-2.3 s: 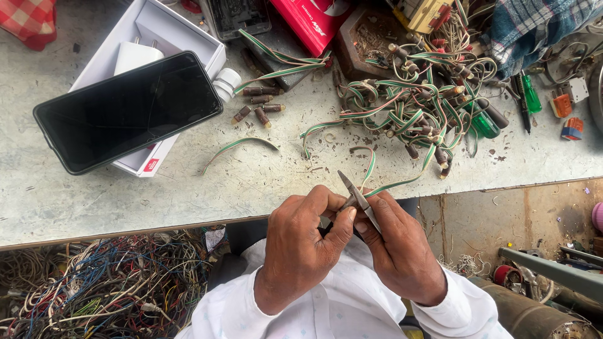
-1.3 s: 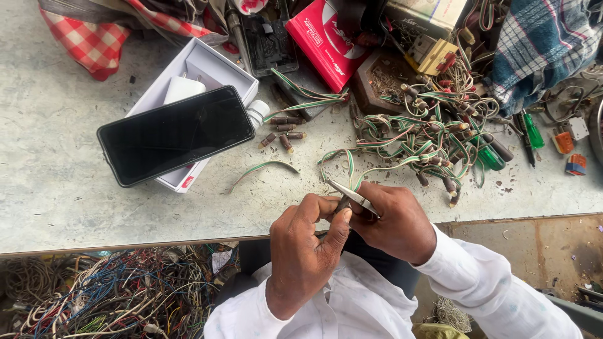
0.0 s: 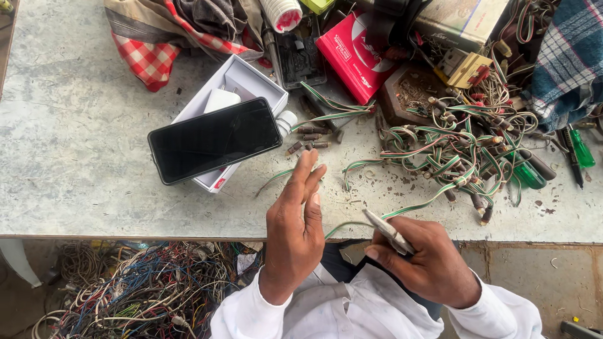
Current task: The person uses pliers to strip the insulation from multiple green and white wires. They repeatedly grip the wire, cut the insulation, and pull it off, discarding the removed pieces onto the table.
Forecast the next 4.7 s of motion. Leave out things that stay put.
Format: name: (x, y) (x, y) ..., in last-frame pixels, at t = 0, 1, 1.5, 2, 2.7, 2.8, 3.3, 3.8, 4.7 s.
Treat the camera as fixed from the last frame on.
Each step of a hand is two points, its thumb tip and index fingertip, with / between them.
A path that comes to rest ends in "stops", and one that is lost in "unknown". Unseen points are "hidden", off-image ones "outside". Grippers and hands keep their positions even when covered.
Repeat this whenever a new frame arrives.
metal needle-nose pliers: (389, 232) (431, 308) (417, 298) (403, 279) (399, 282) (401, 282) (438, 263) (480, 214) (459, 238)
short green and white wire piece: (280, 175) (280, 175) (280, 175) (301, 172) (317, 130) (319, 124) (330, 96) stops
short green and white wire offcut: (344, 226) (311, 236) hidden hidden hidden hidden hidden hidden hidden
left hand: (317, 194)/(305, 151) (338, 237)/(322, 226) (288, 196)/(292, 186) (294, 194)/(300, 178) (352, 75)/(350, 77) (358, 63)/(360, 59) (426, 216)/(399, 190) (462, 199)/(459, 178) (358, 198)/(372, 209)
right hand: (370, 252)/(382, 247) (409, 320)/(416, 311) (396, 313)/(403, 304) (387, 296)/(391, 286) (384, 298)/(389, 285) (385, 297)/(391, 285) (426, 281)/(423, 280) (474, 231)/(467, 222) (456, 255)/(444, 249)

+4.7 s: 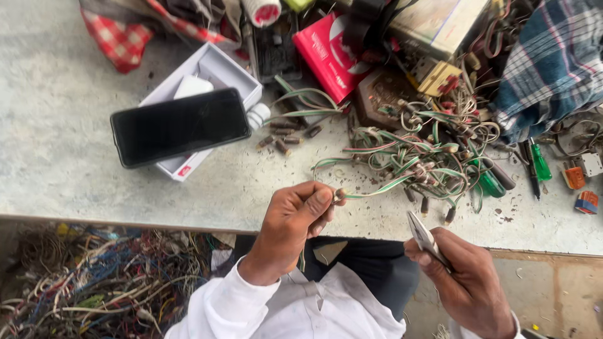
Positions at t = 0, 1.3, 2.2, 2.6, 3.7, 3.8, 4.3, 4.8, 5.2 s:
metal needle-nose pliers: (425, 239) (358, 235) (390, 221) (377, 223) (364, 215) (361, 214) (352, 217) (416, 195) (437, 184)
tangled green and white string-light wire: (424, 155) (414, 151) (411, 149) (416, 151) (415, 144) (414, 140) (416, 144) (417, 145) (414, 140)
small brown bulb socket: (339, 197) (354, 209) (321, 187) (334, 205) (350, 212) (347, 211) (331, 208) (337, 215) (329, 206)
left hand: (327, 193)/(342, 206) (343, 212)/(351, 209) (322, 196)/(322, 180) (321, 202)/(338, 194) (336, 216)/(351, 199) (338, 215)/(344, 197) (336, 217)/(328, 204) (341, 227)/(340, 210) (337, 213)/(346, 191)
right hand: (420, 256)/(410, 250) (357, 257)/(352, 281) (389, 237)/(372, 212) (375, 241)/(362, 217) (355, 236)/(354, 231) (354, 235)/(354, 214) (353, 235)/(352, 220) (366, 217)/(378, 202) (378, 198)/(395, 194)

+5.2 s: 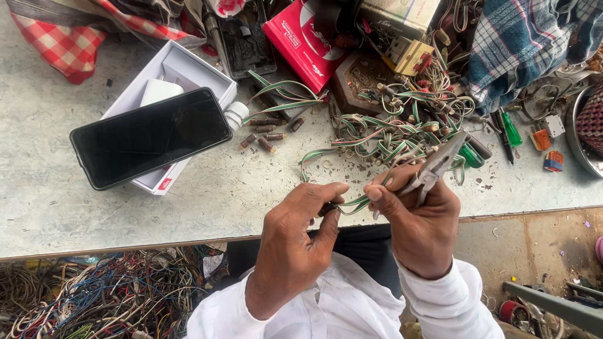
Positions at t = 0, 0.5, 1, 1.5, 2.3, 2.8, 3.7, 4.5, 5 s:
metal needle-nose pliers: (432, 170) (427, 193) (436, 194) (434, 177) (363, 204) (360, 204) (351, 198) (345, 192) (352, 183)
small brown bulb socket: (328, 207) (335, 211) (342, 215) (362, 217) (311, 188) (318, 189) (336, 199) (332, 199) (281, 171)
left hand: (337, 213)/(343, 189) (349, 209)/(346, 200) (359, 214)/(349, 207) (368, 231)/(364, 215) (311, 197)/(329, 179) (319, 198)/(328, 169) (336, 209)/(334, 205) (335, 208)/(332, 204) (288, 173)/(278, 179)
right hand: (375, 191)/(391, 185) (372, 216)/(384, 209) (370, 218)/(398, 213) (368, 204)/(401, 195) (364, 227)/(357, 209) (360, 216)/(348, 188) (362, 216)/(348, 182) (352, 204)/(359, 198) (342, 199)/(353, 193)

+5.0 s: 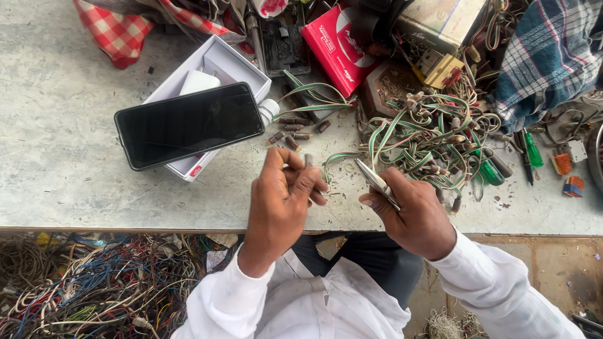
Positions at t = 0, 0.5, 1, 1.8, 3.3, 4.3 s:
metal needle-nose pliers: (377, 183) (418, 205) (386, 222) (400, 203) (487, 205) (493, 208)
tangled green and white string-light wire: (432, 139) (432, 139) (432, 139) (432, 139) (432, 139) (449, 109)
left hand: (316, 166)/(305, 171) (308, 173)/(302, 175) (346, 214)/(380, 186) (301, 173)/(302, 165) (392, 155)/(398, 133) outside/(476, 2)
right hand: (365, 198)/(376, 193) (397, 229)/(395, 221) (382, 244)/(371, 230) (380, 201)/(386, 197) (452, 219)/(465, 215) (459, 229)/(468, 223)

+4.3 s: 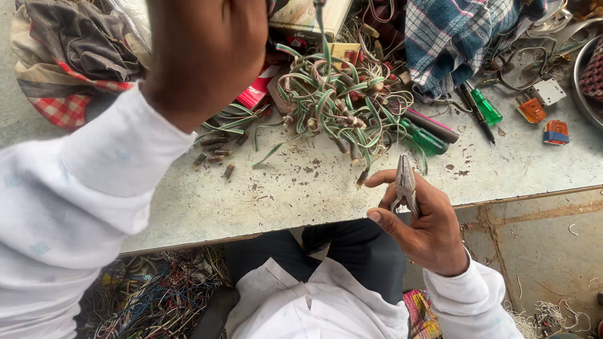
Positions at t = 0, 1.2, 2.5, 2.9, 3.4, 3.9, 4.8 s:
metal needle-nose pliers: (405, 186) (296, 101) outside (427, 179) (329, 215) (300, 205) (298, 194)
tangled green and white string-light wire: (339, 99) (338, 140) (400, 66) (401, 68) (382, 66) (400, 62) (402, 65)
left hand: (244, 4)/(250, 16) (277, 163)/(265, 149) (183, 132)/(172, 126) (236, 213)/(234, 204) (237, 219)/(229, 210) (253, 221)/(240, 220) (257, 225)/(259, 220)
right hand: (370, 216)/(386, 207) (312, 131)/(306, 108) (449, 53)/(484, 36) (381, 228)/(395, 209) (283, 220)/(303, 215) (269, 219)/(287, 217) (272, 218)/(290, 211)

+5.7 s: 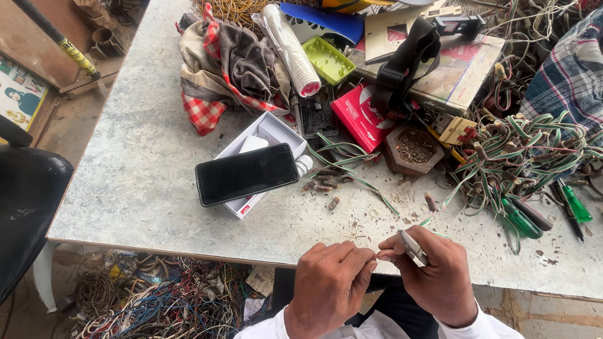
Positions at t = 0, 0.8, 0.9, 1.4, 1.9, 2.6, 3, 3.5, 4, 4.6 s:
metal needle-nose pliers: (413, 248) (434, 249) (434, 245) (459, 257) (462, 283) (465, 243) (453, 225) (389, 250) (383, 238) (373, 231)
tangled green and white string-light wire: (514, 158) (522, 157) (521, 151) (528, 157) (533, 159) (533, 171) (528, 195) (460, 197) (431, 193) (428, 190)
left hand: (377, 262)/(370, 258) (358, 273)/(374, 267) (363, 279)/(371, 267) (363, 274)/(370, 271) (400, 285)/(394, 273) (387, 256)/(380, 254) (372, 244)/(372, 245) (343, 231)/(351, 237) (341, 228)/(351, 231) (342, 228)/(354, 233)
right hand: (386, 252)/(394, 250) (386, 263)/(404, 259) (386, 259)/(400, 259) (403, 275)/(422, 269) (403, 287)/(431, 290) (413, 261)/(435, 256) (428, 244)/(432, 230) (394, 267)/(391, 267) (392, 257)/(392, 255) (378, 244)/(373, 228)

